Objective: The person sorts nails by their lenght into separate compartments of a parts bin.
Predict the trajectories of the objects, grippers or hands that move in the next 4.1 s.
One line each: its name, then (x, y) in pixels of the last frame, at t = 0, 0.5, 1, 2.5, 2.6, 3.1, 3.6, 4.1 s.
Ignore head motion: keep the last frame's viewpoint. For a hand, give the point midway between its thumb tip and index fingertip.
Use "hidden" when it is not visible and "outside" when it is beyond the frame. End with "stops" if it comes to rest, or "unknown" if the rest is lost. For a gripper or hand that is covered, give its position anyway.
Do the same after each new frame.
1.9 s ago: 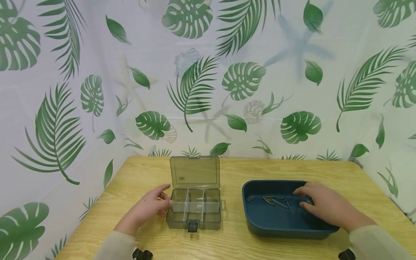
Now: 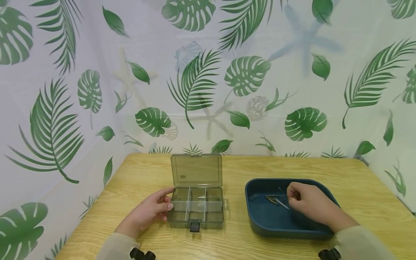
long dark nail: (281, 191) (258, 191) (225, 196) (213, 218) stops
right hand: (289, 193) (267, 190) (237, 193) (246, 189) (253, 188) (283, 186) (289, 195) (286, 201)

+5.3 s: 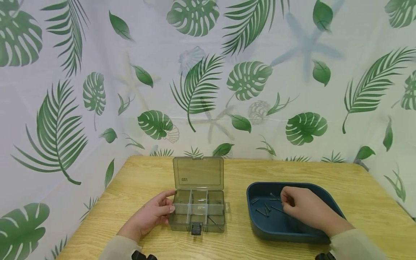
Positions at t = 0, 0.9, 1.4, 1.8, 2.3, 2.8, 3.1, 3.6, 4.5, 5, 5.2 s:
long dark nail: (276, 196) (233, 198) (220, 205) (211, 220) stops
right hand: (284, 197) (245, 197) (233, 202) (228, 203) (234, 198) (254, 196) (269, 199) (280, 204) (282, 210) (282, 206) (282, 202)

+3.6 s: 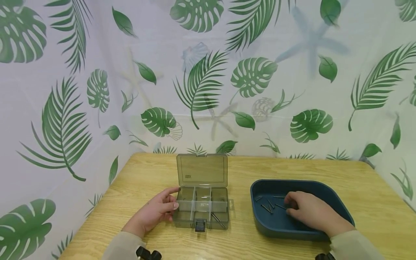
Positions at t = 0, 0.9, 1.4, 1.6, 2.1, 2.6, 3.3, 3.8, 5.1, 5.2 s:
long dark nail: (281, 207) (280, 215) (279, 208) (280, 204) (269, 192) (248, 196) (222, 198) (215, 217) stops
right hand: (284, 202) (286, 207) (286, 204) (286, 200) (276, 193) (255, 194) (233, 197) (226, 196) (288, 195) (293, 195)

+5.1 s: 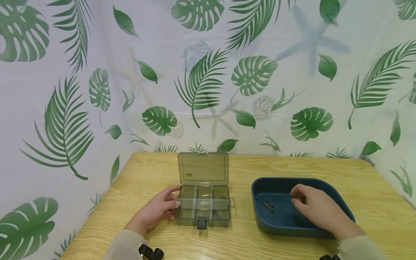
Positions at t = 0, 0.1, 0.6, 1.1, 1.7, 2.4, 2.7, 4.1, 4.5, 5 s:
long dark nail: hidden hidden hidden hidden (296, 208) (290, 197) (279, 193) (223, 199) (220, 199) (219, 215)
right hand: (289, 193) (293, 193) (298, 193) (301, 200) (303, 204) (295, 196) (287, 192) (238, 195) stops

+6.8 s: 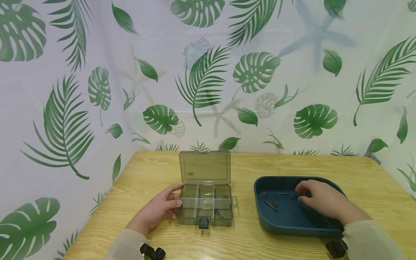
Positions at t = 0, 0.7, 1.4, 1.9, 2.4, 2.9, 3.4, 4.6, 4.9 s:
short dark nail: (294, 198) (295, 203) (296, 208) (291, 200) (263, 195) (233, 186) (222, 185) (220, 197) (220, 197)
right hand: (295, 191) (296, 196) (298, 201) (293, 196) (269, 190) (242, 185) (231, 181) (246, 186) (258, 188)

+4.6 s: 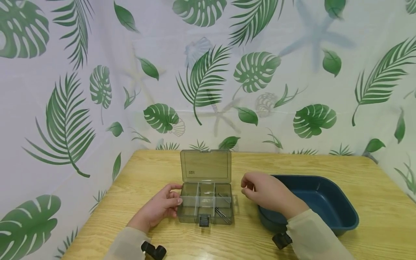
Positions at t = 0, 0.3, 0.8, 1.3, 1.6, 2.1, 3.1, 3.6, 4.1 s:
short dark nail: (304, 208) (304, 208) (304, 208) (304, 208) (302, 207) (301, 210) (270, 192) (249, 188) (229, 184)
right hand: (246, 185) (258, 187) (284, 193) (300, 199) (299, 201) (301, 203) (274, 189) (255, 184) (236, 180)

